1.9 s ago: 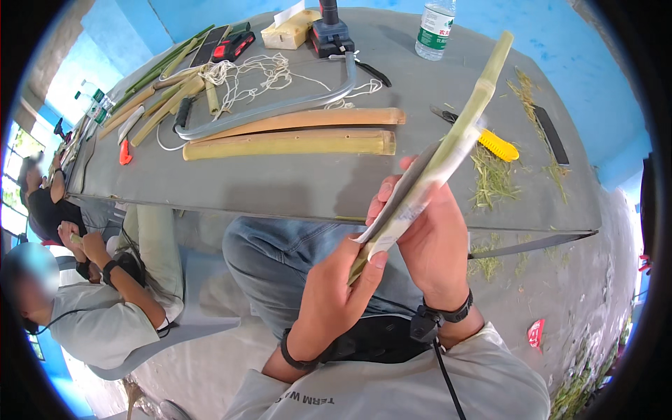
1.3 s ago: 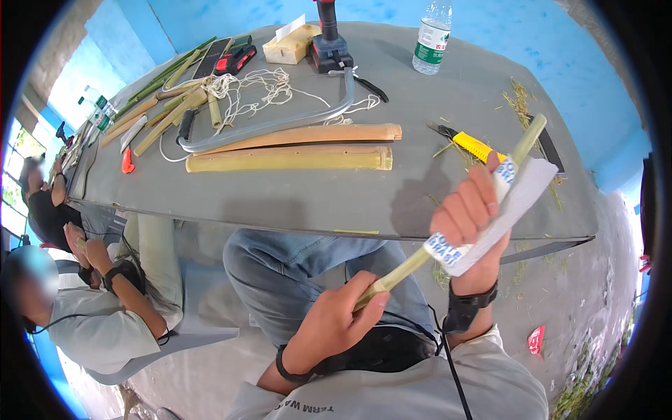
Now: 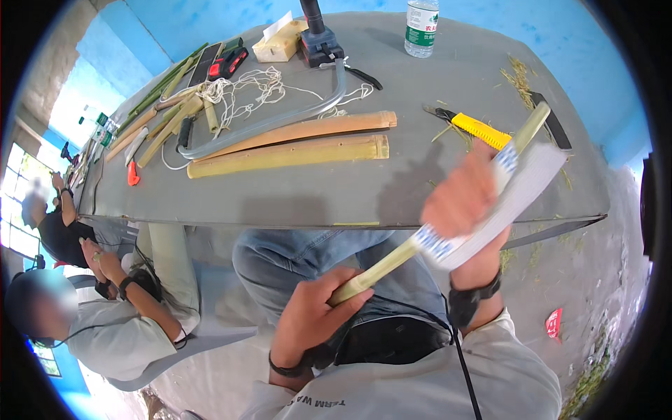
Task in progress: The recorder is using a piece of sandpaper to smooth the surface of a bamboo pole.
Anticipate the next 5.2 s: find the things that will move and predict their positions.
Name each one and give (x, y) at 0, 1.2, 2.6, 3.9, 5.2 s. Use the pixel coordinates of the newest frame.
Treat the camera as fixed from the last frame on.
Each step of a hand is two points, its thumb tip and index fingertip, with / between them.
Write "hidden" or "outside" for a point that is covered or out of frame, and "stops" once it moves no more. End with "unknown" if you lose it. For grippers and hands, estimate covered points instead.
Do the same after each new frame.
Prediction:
thin pale green bamboo pole: (446, 216) (455, 212) (439, 225) (470, 207) (444, 236)
sandpaper sheet with white printed backing: (496, 208) (503, 204) (514, 192) (503, 210) (539, 188)
left hand: (374, 294)/(364, 281) (380, 292)/(366, 281) (370, 298)/(346, 292) (407, 294)/(385, 281) (367, 303)/(350, 302)
right hand: (493, 148)/(492, 204) (491, 149)/(492, 210) (519, 140)/(520, 181) (506, 157)/(495, 209) (553, 132)/(548, 170)

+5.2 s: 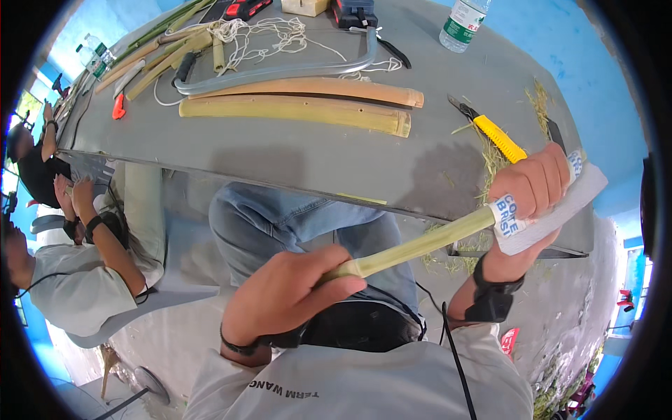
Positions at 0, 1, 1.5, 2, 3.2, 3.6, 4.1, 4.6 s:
thin pale green bamboo pole: (457, 229) (460, 201) (465, 206) (453, 226) (463, 218) (465, 205) (475, 207) (465, 215)
sandpaper sheet with white printed backing: (550, 208) (480, 219) (499, 214) (528, 213) (518, 218) (487, 222) (495, 224) (532, 214)
left hand: (360, 284)/(338, 279) (380, 265)/(361, 254) (363, 236)/(360, 288) (332, 260)/(335, 299) (366, 261)/(360, 264) (363, 255)/(355, 250) (378, 259)/(366, 258) (358, 259)/(351, 254)
right hand: (576, 162)/(563, 193) (479, 160)/(470, 212) (517, 155)/(509, 202) (541, 163)/(527, 198) (538, 168)/(522, 210) (507, 157)/(499, 204) (499, 173)/(497, 213) (549, 166)/(538, 202)

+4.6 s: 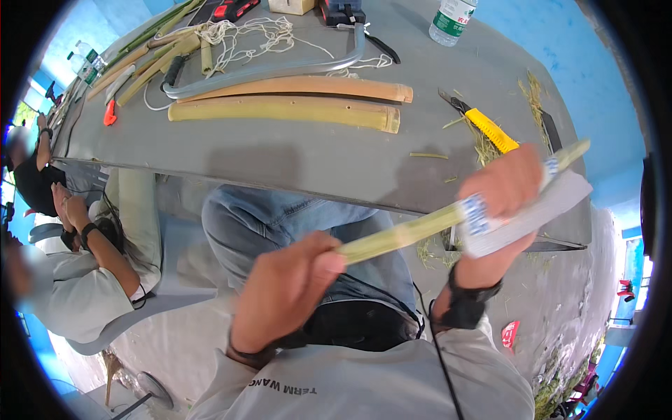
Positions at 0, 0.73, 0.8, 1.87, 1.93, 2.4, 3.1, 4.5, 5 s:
thin pale green bamboo pole: (457, 213) (450, 204) (448, 205) (440, 209) (444, 209) (464, 185) (449, 181) (452, 193) (441, 203)
sandpaper sheet with white printed backing: (527, 210) (509, 209) (520, 206) (515, 209) (524, 207) (494, 194) (448, 201) (467, 206) (514, 186)
left hand: (347, 261)/(341, 256) (331, 251)/(332, 266) (314, 246)/(315, 256) (293, 252)/(298, 269) (289, 251)/(294, 265) (326, 256)/(324, 250) (347, 262)/(345, 258) (353, 266)/(355, 294) (297, 246)/(312, 280)
right hand: (544, 160)/(534, 197) (519, 154)/(511, 196) (535, 151)/(526, 191) (532, 159)/(517, 195) (535, 159)/(521, 193) (537, 151)/(506, 175) (495, 143)/(458, 176) (510, 163)/(482, 183) (551, 157)/(531, 160)

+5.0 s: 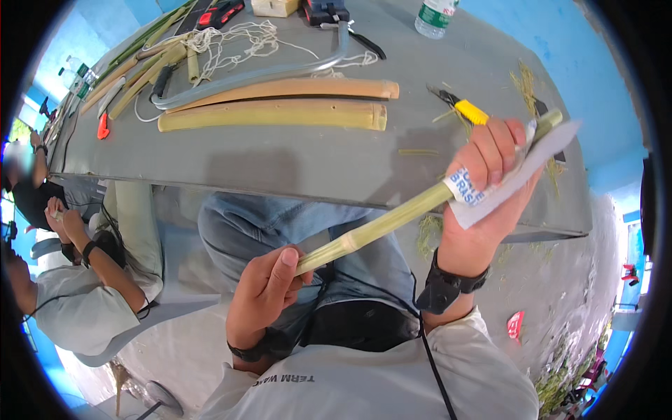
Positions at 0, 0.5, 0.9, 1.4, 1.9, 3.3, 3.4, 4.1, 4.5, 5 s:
thin pale green bamboo pole: (433, 197) (425, 184) (415, 184) (428, 223) (431, 229) (445, 209) (443, 212) (440, 206) (437, 204) (437, 210)
sandpaper sheet with white printed backing: (509, 176) (497, 179) (487, 172) (497, 167) (492, 171) (472, 176) (470, 165) (464, 147) (462, 145) (458, 142)
left hand: (289, 249)/(307, 281) (251, 245)/(275, 280) (261, 250)/(282, 259) (145, 156)/(187, 149) (180, 132)/(226, 140) (420, 243)/(430, 236) (419, 242)/(432, 236) (413, 261)/(413, 244) (415, 258)/(407, 243) (417, 242)/(422, 251)
right hand: (546, 144)/(526, 148) (543, 118)/(529, 118) (541, 119)/(520, 123) (521, 114)/(503, 124) (517, 117)/(501, 134) (512, 120)/(477, 141) (509, 116)/(469, 137) (506, 112)/(458, 136) unknown

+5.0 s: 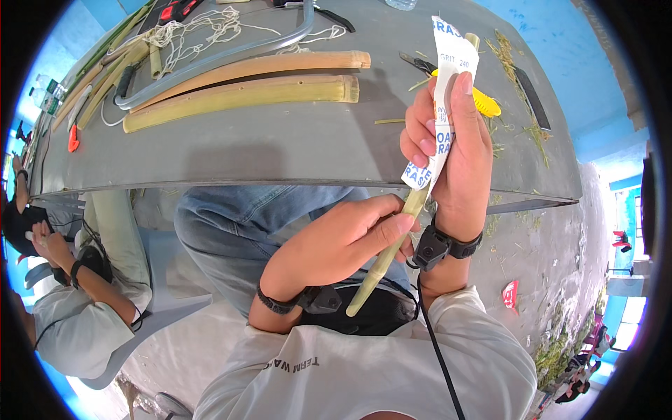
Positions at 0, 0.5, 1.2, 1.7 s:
thin pale green bamboo pole: (424, 184) (423, 183) (421, 180) (410, 167)
sandpaper sheet with white printed backing: (441, 110) (440, 111) (446, 109) (463, 112)
left hand: (406, 220)/(411, 230) (404, 238)/(402, 220) (406, 209)/(412, 223) (366, 227)/(366, 222)
right hand: (472, 76)/(430, 94) (470, 78)/(427, 94) (480, 81)/(435, 95) (502, 90)/(459, 99)

